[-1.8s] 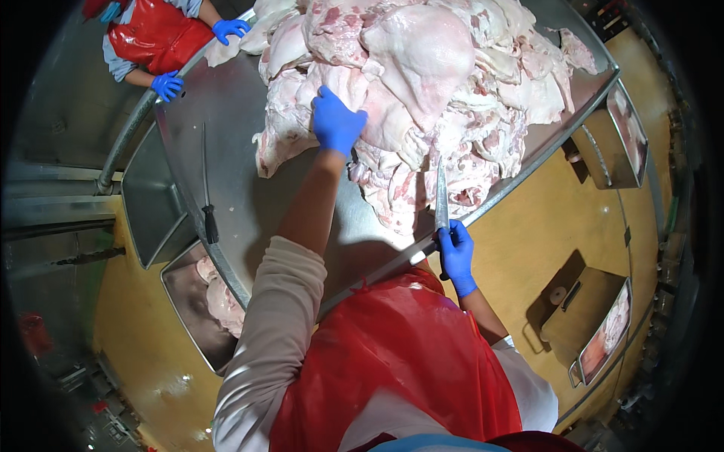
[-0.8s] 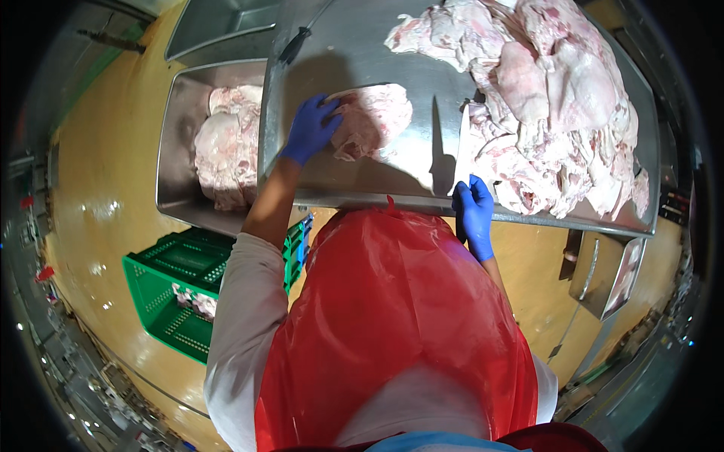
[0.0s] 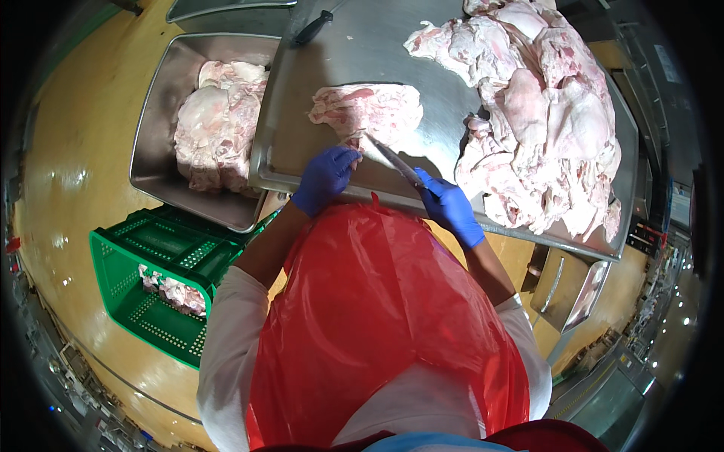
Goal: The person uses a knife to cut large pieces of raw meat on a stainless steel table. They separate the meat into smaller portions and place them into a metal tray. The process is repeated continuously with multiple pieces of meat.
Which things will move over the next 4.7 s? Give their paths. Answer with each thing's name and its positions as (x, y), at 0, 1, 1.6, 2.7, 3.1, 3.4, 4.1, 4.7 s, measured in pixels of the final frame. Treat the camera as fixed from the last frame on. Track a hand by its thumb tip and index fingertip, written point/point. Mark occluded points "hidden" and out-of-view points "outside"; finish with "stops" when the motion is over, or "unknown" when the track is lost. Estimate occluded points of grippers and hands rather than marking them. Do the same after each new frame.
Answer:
knife with black handle: (405, 171) (422, 148) (459, 191) (458, 207) (453, 185) (431, 169) (361, 94) (354, 127)
oblong pink meat slab: (366, 113) (367, 109) (322, 134) hidden hidden hidden hidden hidden
triangular pale meat slab: (473, 47) (473, 47) (473, 47) (438, 69) (393, 122) (395, 124) (399, 122) (392, 116)
left hand: (350, 164)/(359, 155) (380, 104)/(382, 91) (312, 134)/(302, 113) (427, 116)/(432, 90) (365, 173)/(370, 156) (362, 104)/(353, 95) (353, 101)/(346, 99) (320, 88)/(317, 84)
right hand: (422, 189)/(414, 170) (436, 172)/(435, 147) (454, 212)/(464, 196) (454, 223)/(461, 205) (451, 211)/(457, 192) (441, 198)/(443, 175) (374, 124)/(378, 105) (380, 140)/(370, 125)

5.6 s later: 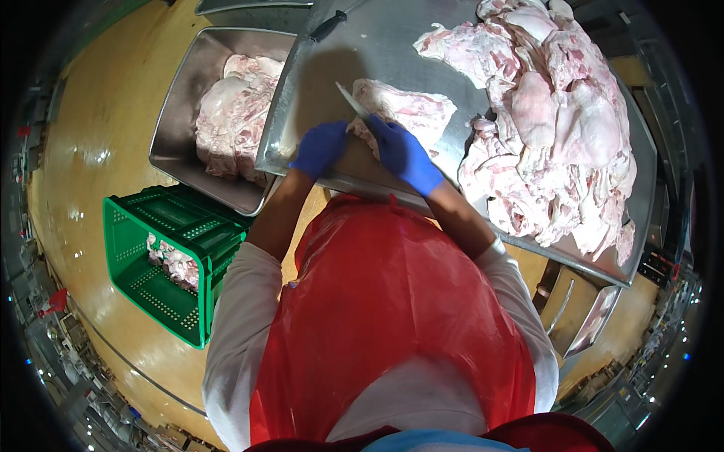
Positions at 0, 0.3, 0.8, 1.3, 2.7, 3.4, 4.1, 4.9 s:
knife with black handle: (362, 111) (411, 169) (380, 139) (452, 163) (436, 157) (401, 151) (440, 176) (398, 176)
triangular pale meat slab: (404, 116) (398, 117) (392, 114) (397, 121) (396, 115) (385, 129) stops
small fat trimming: hidden (351, 125) (346, 125) (177, 282) hidden hidden hidden hidden
left hand: (340, 134)/(340, 127) (337, 126)/(338, 122) (325, 124)/(330, 112) (174, 215)/(161, 226) (362, 122)/(364, 119) (362, 148)/(369, 141) (365, 151)/(366, 141) (352, 122)/(351, 116)
right hand: (384, 140)/(375, 115) (436, 181)/(413, 162) (404, 154)/(385, 142) (463, 190)/(464, 166) (445, 189)/(449, 167) (422, 174)/(414, 152) (465, 206)/(455, 185) (419, 190)/(401, 172)

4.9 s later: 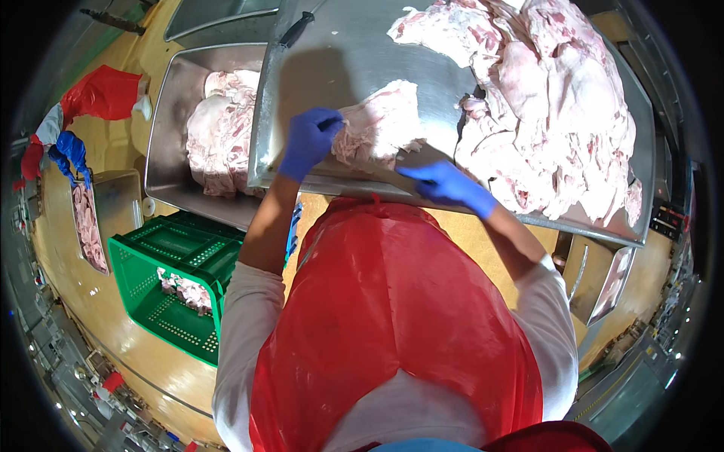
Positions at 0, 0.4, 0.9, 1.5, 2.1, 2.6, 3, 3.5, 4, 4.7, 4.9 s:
knife with black handle: (394, 171) (424, 150) (426, 156) (449, 164) (459, 175) (456, 171) (460, 167) (383, 154) (346, 146) (343, 158) (400, 147)
triangular pale meat slab: (377, 124) (368, 130) (368, 130) (358, 144) (218, 133) stops
pale meat slab with red patches: (447, 31) (447, 31) (447, 31) (447, 31) (447, 31) (450, 45) (384, 84) (363, 110) (361, 109) (360, 115) (360, 115)
small fat trimming: (340, 124) (214, 173) hidden hidden hidden hidden hidden hidden hidden hidden hidden
small fat trimming: hidden hidden hidden hidden hidden hidden hidden hidden (330, 149) (126, 271) hidden
left hand: (338, 124)/(336, 117) (212, 179)/(208, 173) (236, 183)/(225, 178) (333, 155)/(322, 140) (346, 28)/(336, 18) (417, 69)/(403, 61) (348, 117)/(346, 99) (335, 148)/(331, 147) (329, 151)/(322, 150) (141, 262)/(139, 261) (168, 244)/(147, 250)
right hand: (417, 182)/(396, 166) (442, 175)/(435, 153) (444, 176)/(438, 155) (458, 190)/(460, 170) (461, 195)/(467, 177) (457, 194)/(463, 175) (460, 189)/(466, 170) (408, 178)/(395, 155) (367, 154)/(351, 143) (375, 174)/(360, 153) (417, 171)/(410, 151)

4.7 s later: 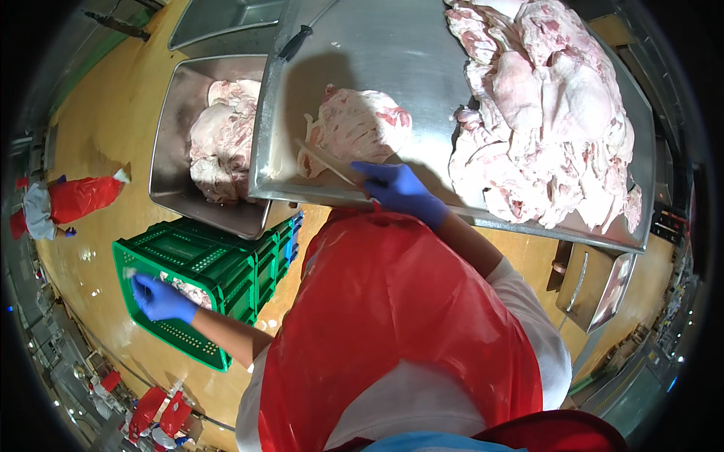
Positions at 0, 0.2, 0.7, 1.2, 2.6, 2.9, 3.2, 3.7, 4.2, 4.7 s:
knife with black handle: (339, 169) (396, 158) (440, 186) (448, 188) (490, 186) (459, 173) (448, 171) (382, 160) (342, 136) (383, 166)
pale meat slab with red patches: (358, 128) (358, 128) (356, 131) (249, 84) (224, 144) stops
large pink meat slab with skin: (580, 104) (580, 104) (580, 104) (580, 104) (408, 94) (358, 109) (335, 118) stops
small meat trimming: hidden hidden hidden hidden hidden hidden hidden hidden (328, 130) (204, 137)
left hand: (146, 265)/(143, 264) (172, 249)/(152, 254) (350, 111)/(353, 91) (226, 85)/(211, 77) (366, 100)/(365, 104) (362, 154)/(357, 157) (320, 131)/(314, 122) (328, 137)/(328, 128) (327, 130)/(325, 125) (203, 146)/(201, 140)
right hand: (370, 185)/(356, 165) (412, 182)/(405, 162) (447, 212)/(450, 191) (449, 214)/(456, 196) (482, 209)/(494, 193) (460, 200)/(468, 181) (448, 198)/(455, 178) (400, 181)/(396, 160) (358, 155)/(349, 137) (405, 180)/(389, 164)

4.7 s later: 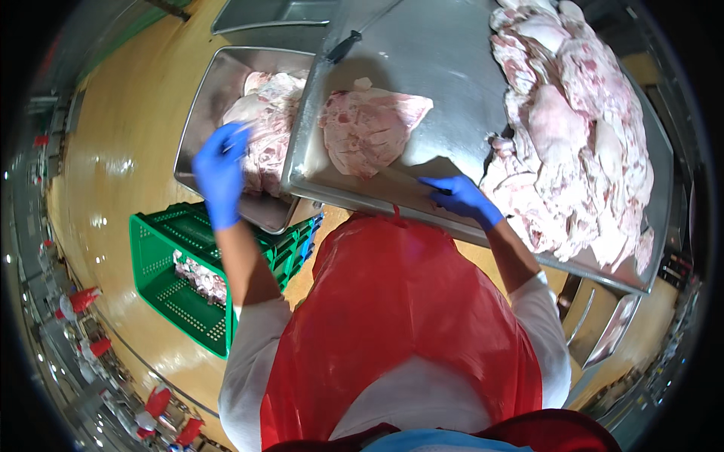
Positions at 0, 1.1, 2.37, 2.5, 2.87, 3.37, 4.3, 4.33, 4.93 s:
knife with black handle: (414, 181) (410, 162) (420, 190) (434, 177) (414, 179) (420, 172) (375, 145) (389, 165) (386, 164)
large pink meat slab with skin: (371, 129) (404, 153) (389, 157) (389, 157) (389, 157) (414, 152) (414, 155) (414, 154) (410, 149)
reddish meat trimming: (331, 115) (355, 132) (309, 131) (202, 195) hidden hidden hidden hidden hidden
thin strip of meat: hidden hidden hidden hidden hidden (373, 135) (371, 140) (370, 143) (371, 169)
left hand: (242, 137)/(240, 130) (367, 137)/(361, 127) (295, 132)/(286, 112) (198, 204)/(186, 196) (324, 181)/(319, 177) (372, 142)/(366, 140) (373, 144)/(367, 136) (371, 142)/(364, 134) (352, 152)/(346, 142)
right hand: (433, 197)/(420, 179) (425, 188)/(423, 164) (447, 191)/(429, 183) (456, 190)/(442, 175) (442, 197)/(430, 181) (439, 196)/(431, 175) (402, 164)/(386, 154) (409, 168)/(392, 159) (413, 175)/(390, 166)

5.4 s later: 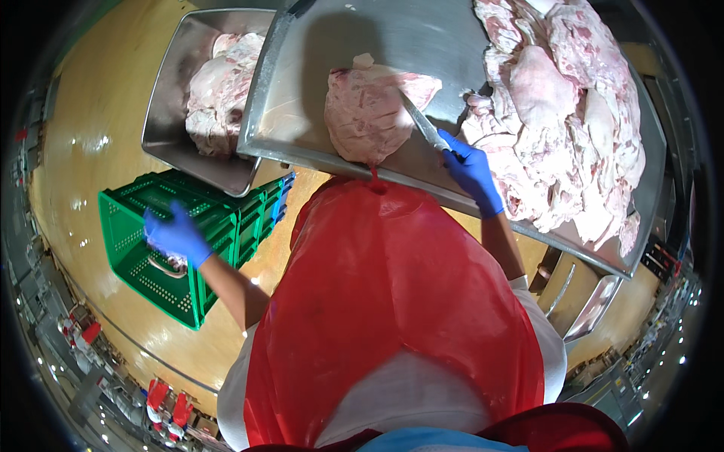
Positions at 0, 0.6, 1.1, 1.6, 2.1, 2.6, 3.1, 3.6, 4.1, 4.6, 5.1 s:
knife with black handle: (429, 130) (431, 165) (473, 201) (479, 209) (472, 171) (448, 167) (443, 166) (446, 172) (479, 207) (489, 217) (476, 176)
large pink meat slab with skin: (373, 110) (325, 91) (220, 91) (220, 91) (220, 91) (220, 91) (220, 91) (220, 91) hidden hidden hidden
round pink meat slab with skin: (541, 87) (541, 87) (541, 87) (516, 80) (382, 86) (355, 110) (367, 116) (314, 99) (226, 86) stops
ragged fatty meat slab: hidden hidden (550, 142) (550, 142) (550, 142) (550, 142) (550, 142) (550, 142) (550, 142) (539, 148) (399, 106)
left hand: (176, 193)/(162, 199) (300, 81)/(286, 64) (515, 108)/(524, 86) (504, 65)/(515, 56) (352, 95)/(352, 83) (366, 119)/(368, 111) (347, 87)/(340, 72) (293, 89)/(282, 79) (512, 107)/(507, 94) (522, 135)/(522, 124) (365, 81)/(370, 61)
right hand: (445, 154)/(439, 134) (438, 190)/(443, 168) (462, 224)/(476, 213) (468, 228)/(481, 218) (468, 196)/(479, 178) (448, 193)/(458, 173) (445, 195)/(452, 175) (447, 200)/(457, 182) (467, 228)/(481, 218) (475, 234)/(487, 227) (469, 200)/(482, 185)

